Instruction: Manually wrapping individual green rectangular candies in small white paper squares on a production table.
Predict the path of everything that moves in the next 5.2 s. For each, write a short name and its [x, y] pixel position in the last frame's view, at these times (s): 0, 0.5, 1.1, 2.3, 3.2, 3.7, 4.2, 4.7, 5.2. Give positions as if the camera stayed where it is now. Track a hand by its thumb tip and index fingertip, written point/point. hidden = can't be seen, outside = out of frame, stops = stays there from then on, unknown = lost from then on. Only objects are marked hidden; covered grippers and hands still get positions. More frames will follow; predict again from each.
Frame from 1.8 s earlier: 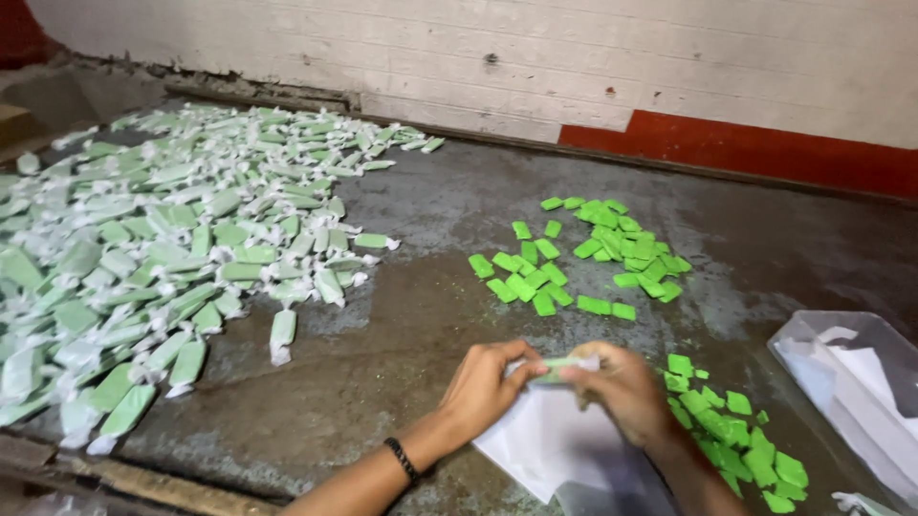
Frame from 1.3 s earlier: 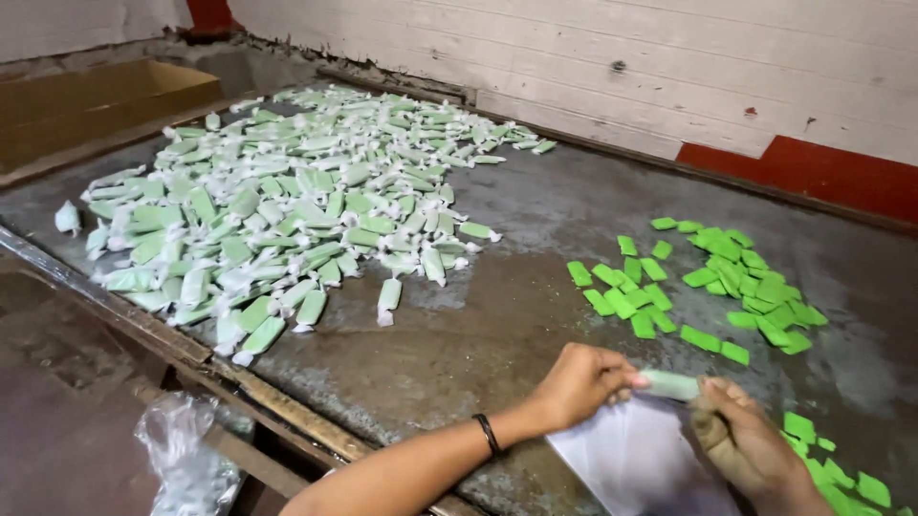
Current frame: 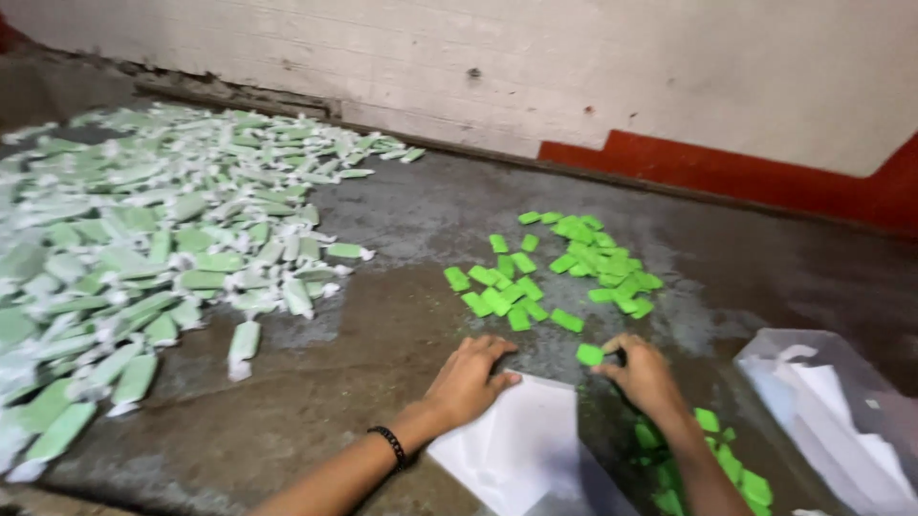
green rectangular candy: [567, 320] [567, 320] [591, 331] [534, 357] [542, 360] [519, 362] [542, 377] [565, 388] [557, 367]
white paper square: hidden [532, 385] [501, 371] [541, 354] [554, 345] [533, 346] [547, 357] [568, 384] [560, 366]
left hand: [518, 376]/[517, 347] [472, 352]/[495, 355] [460, 328]/[463, 330] [523, 354]/[527, 350] [526, 387]/[534, 327] [520, 350]/[500, 358] [533, 375]/[507, 311] [543, 406]/[548, 380] [532, 388]/[538, 349]
right hand: [594, 370]/[607, 350] [647, 345]/[647, 344] [606, 349]/[618, 339] [555, 366]/[549, 353] [571, 363]/[560, 353] [585, 365]/[576, 327] [563, 375]/[589, 300] [587, 372]/[582, 366] [591, 358]/[588, 352]

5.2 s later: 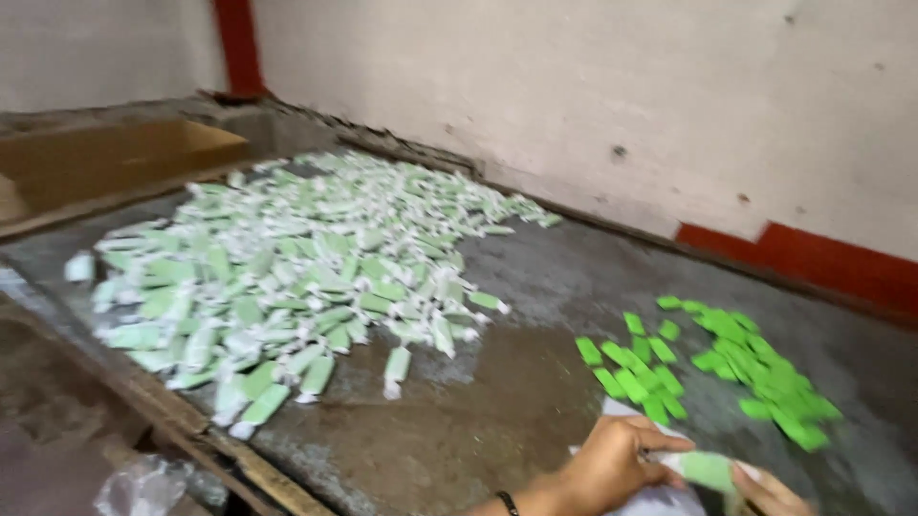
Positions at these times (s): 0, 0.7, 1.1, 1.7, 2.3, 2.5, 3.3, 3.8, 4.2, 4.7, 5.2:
green rectangular candy: hidden [664, 404] [662, 407] [679, 446] [680, 452] [683, 452] [701, 456] [685, 450] [691, 476] [690, 466] [699, 460]
white paper square: hidden [635, 451] [638, 453] [661, 442] [677, 452] [683, 451] [710, 455] [681, 436] [686, 468] [690, 466] [699, 460]
left hand: [682, 485]/[693, 444] [613, 389]/[605, 377] [605, 424]/[603, 427] [658, 422]/[668, 423] [674, 444]/[667, 419] [676, 446]/[668, 418] [693, 473]/[692, 462] [676, 441]/[656, 441] [686, 457]/[684, 452] [686, 457]/[687, 463] [683, 460]/[677, 480]
right hand: [734, 472]/[729, 464] [677, 420]/[669, 412] [688, 419]/[681, 402] [713, 458]/[695, 442] [712, 465]/[709, 442] [701, 470]/[688, 446] [714, 466]/[695, 459] [714, 470]/[709, 419] [705, 470]/[704, 469] [716, 462]/[702, 465] [731, 457]/[731, 460]

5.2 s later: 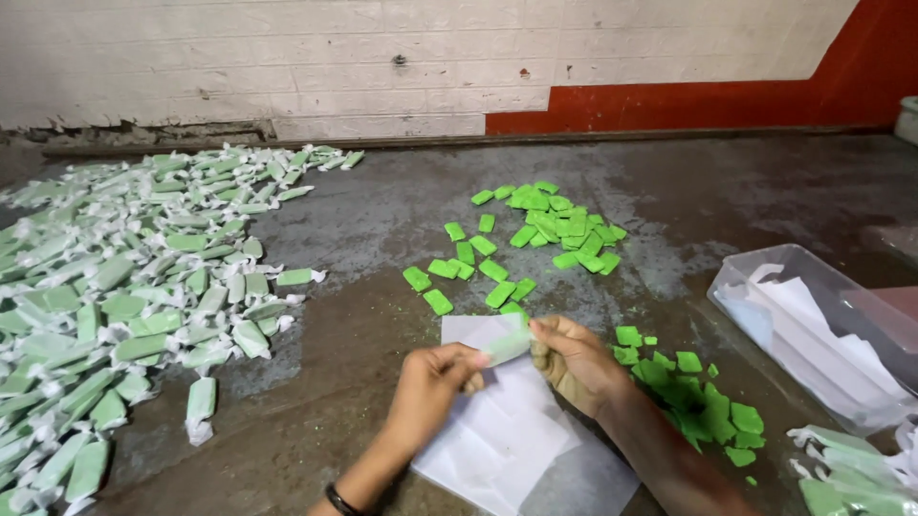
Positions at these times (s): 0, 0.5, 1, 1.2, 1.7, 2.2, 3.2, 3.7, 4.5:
green rectangular candy: [512, 310] [512, 310] [512, 310] [512, 310] [512, 310] [512, 310] [511, 360] stops
white paper square: hidden [483, 352] [478, 357] [481, 363] [433, 322] [375, 285] [481, 348] [502, 358] [513, 359]
left hand: [487, 357]/[489, 376] [375, 292]/[376, 275] [457, 363]/[454, 354] [445, 353]/[456, 355] [397, 324]/[404, 329] [352, 302]/[357, 285] [489, 364]/[486, 341] stops
right hand: [535, 327]/[535, 329] [524, 334]/[527, 325] [508, 358]/[506, 354] [509, 362]/[509, 344] [507, 369]/[502, 326] [608, 415]/[593, 395] [511, 362]/[515, 327] [520, 362]/[517, 353] [524, 365]/[519, 348]

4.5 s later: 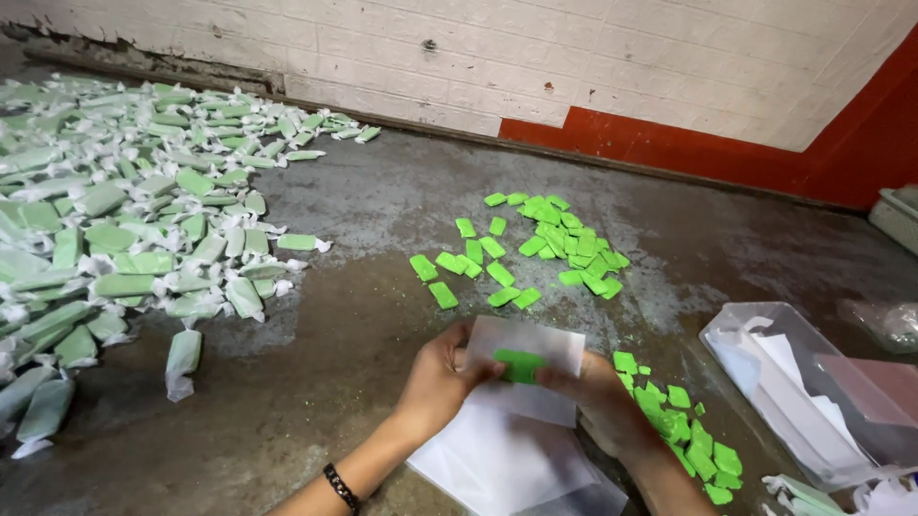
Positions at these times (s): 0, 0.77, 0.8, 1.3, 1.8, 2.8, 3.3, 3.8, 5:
green rectangular candy: [503, 297] [503, 297] [503, 297] [503, 297] [503, 297] [531, 338] [509, 376] [509, 365] [515, 356]
white paper square: hidden hidden hidden hidden hidden [498, 397] [501, 369] [502, 359] [504, 346]
left hand: [503, 365]/[496, 341] [505, 368]/[482, 374] [506, 371]/[483, 375] [508, 381]/[512, 370] [502, 363]/[489, 393] [479, 377]/[474, 366] [499, 356]/[487, 349] [507, 373]/[489, 326] [499, 355]/[486, 354]
right hand: [538, 375]/[528, 357] [529, 383]/[530, 328] [515, 394]/[537, 320] [536, 377]/[536, 364] [561, 357]/[577, 363] [548, 336]/[546, 322] [521, 364]/[529, 342] [520, 365]/[519, 363] [536, 347]/[514, 335]

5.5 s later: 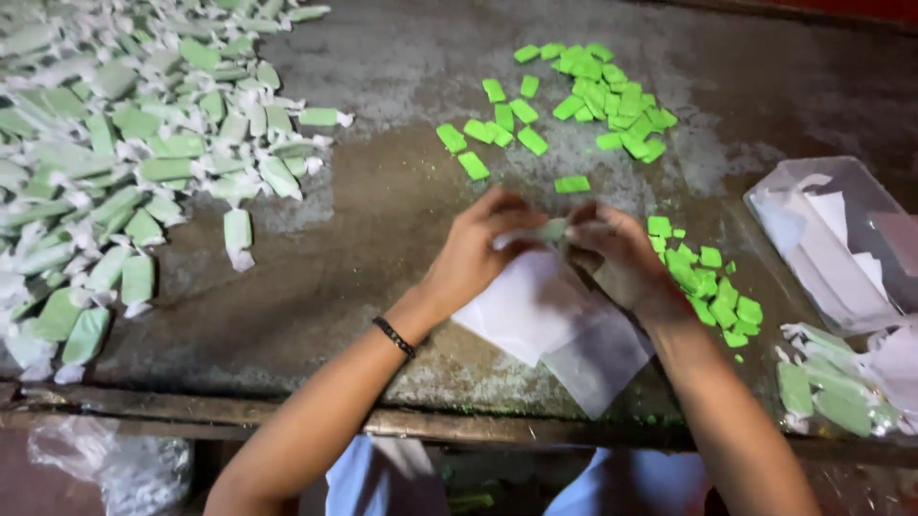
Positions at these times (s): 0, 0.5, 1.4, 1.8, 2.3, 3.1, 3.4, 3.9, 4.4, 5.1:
green rectangular candy: [548, 229] [561, 226] [572, 251] hidden hidden hidden hidden hidden hidden hidden
green rectangular candy: [572, 183] [572, 183] [572, 183] [575, 188] [586, 214] [555, 257] [541, 245] [554, 227] [577, 226] [564, 237]
white paper square: [542, 231] [559, 227] [570, 252] hidden hidden hidden hidden hidden hidden hidden
white paper square: hidden hidden hidden [533, 287] [525, 265] [529, 253] [525, 241] [538, 222] [558, 217] [542, 223]
left hand: [537, 242]/[549, 221] [515, 234]/[531, 228] [557, 266]/[560, 254] [514, 280]/[504, 258] [501, 249]/[493, 251] [538, 268]/[537, 200] [524, 241]/[510, 191] [509, 218]/[498, 211] [549, 259]/[556, 206] [538, 235]/[524, 201]
right hand: [571, 238]/[573, 227] [595, 212]/[603, 228] [572, 231]/[585, 226] [584, 215]/[569, 187] [587, 218]/[586, 199] [545, 253]/[532, 226] [544, 249]/[542, 238] [556, 226]/[555, 223] [565, 220]/[562, 216] [539, 239]/[574, 176]

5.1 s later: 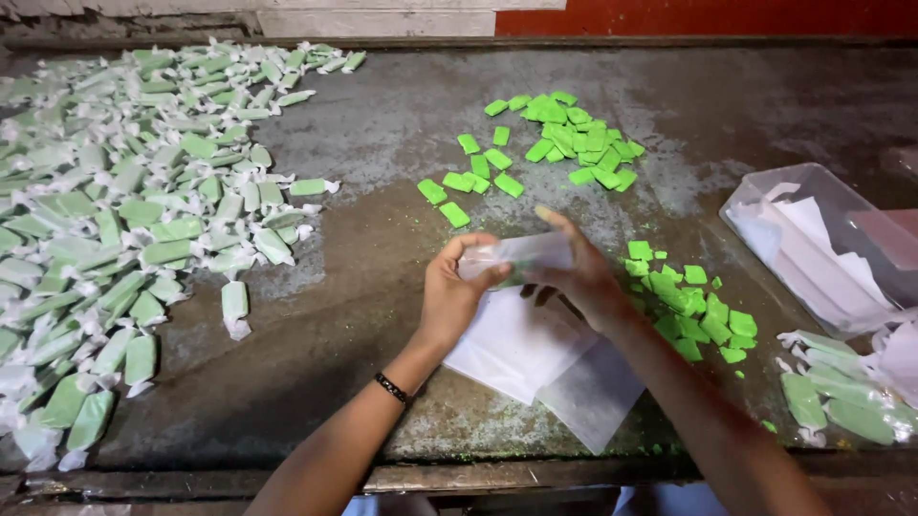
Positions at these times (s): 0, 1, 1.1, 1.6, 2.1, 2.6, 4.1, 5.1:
green rectangular candy: [519, 268] [515, 265] [524, 257] [549, 289] hidden hidden hidden hidden
green rectangular candy: [453, 214] [453, 214] [453, 214] [453, 214] [454, 220] [539, 248] [517, 267] [518, 272]
white paper square: [516, 258] [517, 264] [526, 257] [551, 288] hidden hidden hidden hidden
white paper square: hidden hidden hidden hidden [512, 331] [512, 331] [497, 259] [518, 274]
left hand: [513, 270]/[497, 239] [505, 270]/[498, 262] [506, 270]/[503, 253] [541, 317]/[523, 313] [474, 237]/[458, 212] [519, 236]/[526, 235] [482, 242]/[493, 233] [505, 273]/[503, 260]
right hand: [515, 274]/[543, 212] [544, 254]/[543, 252] [555, 250]/[549, 246] [564, 271]/[574, 264] [564, 251]/[558, 242] [555, 251]/[548, 245] [524, 265]/[525, 263] [538, 263]/[543, 275]

